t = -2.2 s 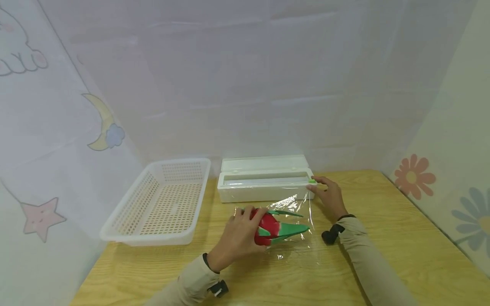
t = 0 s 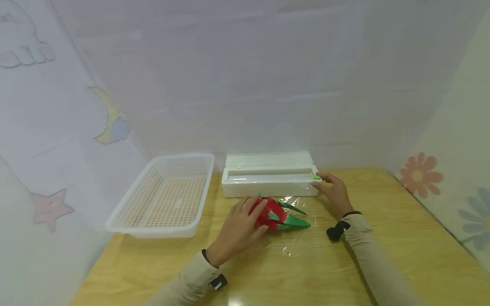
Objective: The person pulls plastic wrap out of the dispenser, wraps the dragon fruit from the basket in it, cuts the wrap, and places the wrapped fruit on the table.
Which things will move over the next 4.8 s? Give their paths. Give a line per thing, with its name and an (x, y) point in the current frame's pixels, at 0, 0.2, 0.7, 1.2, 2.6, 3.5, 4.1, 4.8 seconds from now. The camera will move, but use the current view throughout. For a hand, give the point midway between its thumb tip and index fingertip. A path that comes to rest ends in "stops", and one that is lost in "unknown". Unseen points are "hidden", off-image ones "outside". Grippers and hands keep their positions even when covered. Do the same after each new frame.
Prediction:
clear plastic wrap sheet: (277, 226) (277, 226) (277, 226) (277, 226) (277, 226) (272, 223) (273, 223) (271, 214)
left hand: (272, 215) (261, 216) (250, 235) (248, 243) (243, 257) (246, 243) (245, 247) (241, 224)
right hand: (320, 179) (322, 178) (332, 182) (334, 196) (318, 257) (318, 248) (316, 244) (314, 226)

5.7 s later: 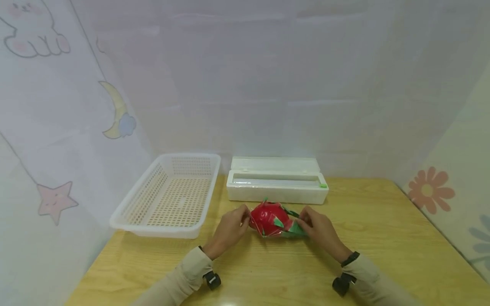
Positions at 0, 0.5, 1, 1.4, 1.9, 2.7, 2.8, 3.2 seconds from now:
red and green dragon fruit: (275, 220) (274, 219) (276, 214) (276, 210) (277, 201) (276, 176) (275, 171) (276, 157)
clear plastic wrap sheet: (276, 218) (276, 217) (278, 212) (277, 210) (278, 201) (276, 178) (276, 173) (276, 160)
left hand: (255, 218) (263, 221) (266, 218) (266, 212) (267, 206) (268, 180) (268, 175) (269, 160)
right hand: (304, 221) (300, 225) (299, 221) (299, 218) (308, 209) (308, 180) (308, 175) (309, 158)

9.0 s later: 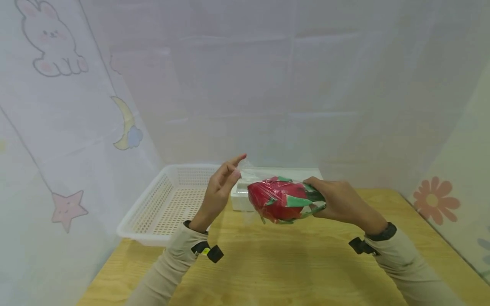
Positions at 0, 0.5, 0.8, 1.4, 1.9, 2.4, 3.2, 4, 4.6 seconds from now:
red and green dragon fruit: (283, 200) (282, 201) (280, 206) (280, 215) (282, 217) (281, 219) (279, 226) stops
clear plastic wrap sheet: (276, 196) (277, 198) (276, 204) (278, 213) (279, 215) (279, 217) (276, 223) (278, 226) (282, 226)
left hand: (244, 176) (249, 171) (257, 168) (262, 199) (266, 211) (261, 221) (263, 231) (268, 229) (272, 229)
right hand: (314, 200) (312, 201) (308, 204) (305, 214) (306, 221) (306, 224) (302, 229) (307, 229) (334, 213)

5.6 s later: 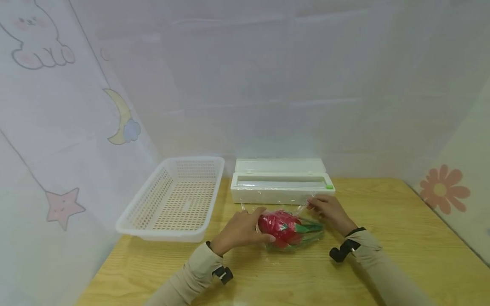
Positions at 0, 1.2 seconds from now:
left hand: (276, 227) (326, 185)
right hand: (313, 202) (324, 187)

